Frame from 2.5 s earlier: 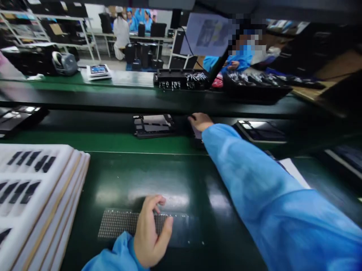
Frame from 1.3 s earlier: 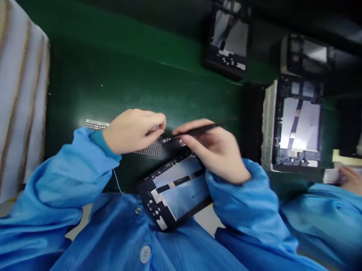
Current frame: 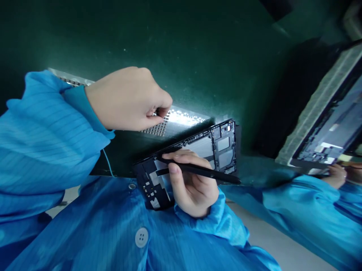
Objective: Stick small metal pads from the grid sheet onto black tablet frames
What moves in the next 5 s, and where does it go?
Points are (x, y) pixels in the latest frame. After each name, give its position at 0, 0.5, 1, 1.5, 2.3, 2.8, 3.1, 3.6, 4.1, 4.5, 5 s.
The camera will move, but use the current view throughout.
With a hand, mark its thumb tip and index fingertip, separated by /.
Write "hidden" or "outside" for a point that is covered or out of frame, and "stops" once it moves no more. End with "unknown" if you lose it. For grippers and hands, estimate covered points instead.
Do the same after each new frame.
black tweezers: (201, 171) (214, 96) (251, 104) (211, 168) (213, 97) (254, 151) (263, 151) (211, 99) (292, 125) (270, 145) (210, 109)
left hand: (153, 115)/(153, 118) (155, 115)/(156, 116) (154, 111)/(157, 112) (152, 110)/(154, 110) (158, 111)/(158, 109) (175, 112)/(158, 109) (173, 112)/(159, 110) (160, 114)/(158, 111) (162, 112)/(158, 111) (166, 114)/(158, 110) (161, 112)/(159, 111)
right hand: (170, 166)/(172, 161) (180, 106)/(181, 100) (199, 119)/(194, 116) (176, 161)/(178, 156) (179, 112)/(178, 109) (215, 142)/(220, 135) (211, 140)/(216, 129) (179, 116)/(176, 111) (242, 121)/(238, 117) (225, 137)/(228, 133) (178, 118)/(175, 113)

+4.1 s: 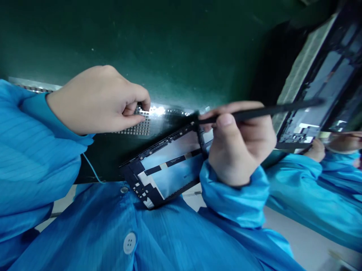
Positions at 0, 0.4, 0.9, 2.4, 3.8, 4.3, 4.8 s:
black tweezers: (260, 112) (246, 133) (186, 104) (248, 187) hidden hidden (314, 216)
black tablet frame: (171, 162) (171, 162) (171, 162) (179, 155) outside outside outside
black tablet frame: hidden hidden hidden hidden hidden (212, 141) (185, 184)
left hand: (142, 111)/(141, 111) (145, 113)/(141, 110) (141, 112)/(142, 111) (163, 179)/(152, 137) unknown
right hand: (217, 113)/(213, 109) (206, 130)/(208, 126) (157, 116)/(154, 111) (226, 176)/(231, 174) unknown

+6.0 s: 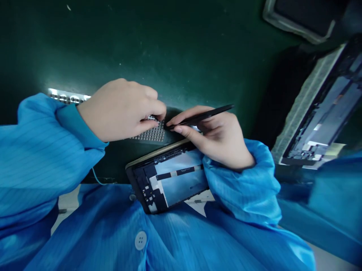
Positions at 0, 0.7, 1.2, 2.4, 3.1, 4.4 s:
black tweezers: (201, 117) (196, 179) (204, 123) (204, 132) (274, 154) (244, 127)
right hand: (175, 131)/(174, 128) (169, 172)/(172, 167) (171, 133)/(173, 125) (174, 140)/(173, 134) (235, 140)/(237, 141) (207, 132)/(202, 130)

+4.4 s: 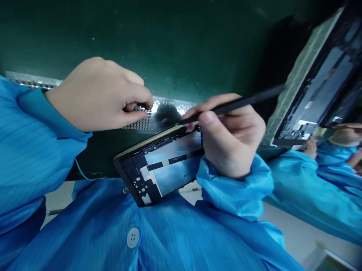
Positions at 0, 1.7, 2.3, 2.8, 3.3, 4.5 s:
black tweezers: (233, 105) (264, 169) (252, 183) (250, 219) outside outside
black tablet frame: (165, 162) (197, 159) (208, 162) (289, 198) outside hidden
left hand: (145, 111)/(139, 107) (167, 175)/(145, 146) (157, 175)/(148, 137) (188, 188)/(192, 154) (127, 68)/(120, 51) unknown
right hand: (195, 114)/(190, 113) (238, 164)/(239, 162) (226, 173)/(231, 173) (222, 184)/(239, 169) unknown

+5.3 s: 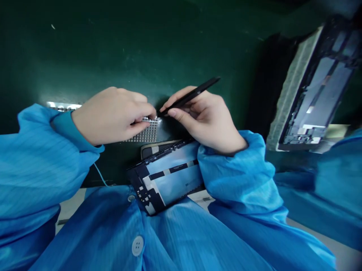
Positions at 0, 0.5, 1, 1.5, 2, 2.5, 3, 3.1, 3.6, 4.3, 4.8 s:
black tweezers: (189, 96) (186, 177) (202, 105) (193, 102) (197, 173) (190, 106) (226, 109) (261, 139) (232, 156) (189, 109) (247, 147)
left hand: (144, 122)/(147, 122) (144, 120)/(148, 120) (145, 121)/(148, 120) (144, 120)/(149, 119) (143, 117)/(149, 120) (143, 118)/(148, 118) (147, 117)/(149, 118) (147, 117)/(149, 118) (154, 118)/(150, 117) (149, 118)/(149, 120) (150, 118)/(149, 118)
right hand: (168, 113)/(167, 110) (162, 171)/(161, 167) (171, 123)/(170, 117) (170, 121)/(169, 117) (167, 165)/(169, 162) (164, 120)/(165, 114) (192, 120)/(188, 118) (216, 132)/(212, 130) (198, 147)/(201, 141) (162, 122)/(163, 120) (212, 143)/(215, 140)

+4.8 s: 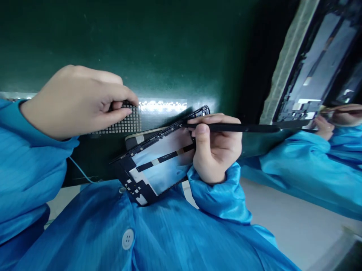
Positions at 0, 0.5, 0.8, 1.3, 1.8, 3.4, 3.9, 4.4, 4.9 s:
black tweezers: (235, 127) (226, 105) (172, 92) (252, 141) (246, 173) hidden (339, 155) (186, 97) (185, 102)
black tablet frame: (163, 157) (163, 157) (163, 157) (173, 156) (181, 155) outside outside outside hidden
black tablet frame: hidden hidden hidden hidden hidden hidden (138, 38) (166, 160) (166, 160)
left hand: (128, 103)/(132, 105) (129, 103)/(132, 104) (129, 104)/(132, 107) (164, 152)/(139, 124) (170, 175)/(153, 132) (69, 37)/(63, 17) (107, 48)/(115, 49) (132, 110)/(132, 108) (133, 111)/(123, 112)
right hand: (199, 126)/(201, 123) (170, 119)/(169, 111) (143, 111)/(143, 108) (233, 141)/(232, 136) (217, 166)/(223, 165) unknown

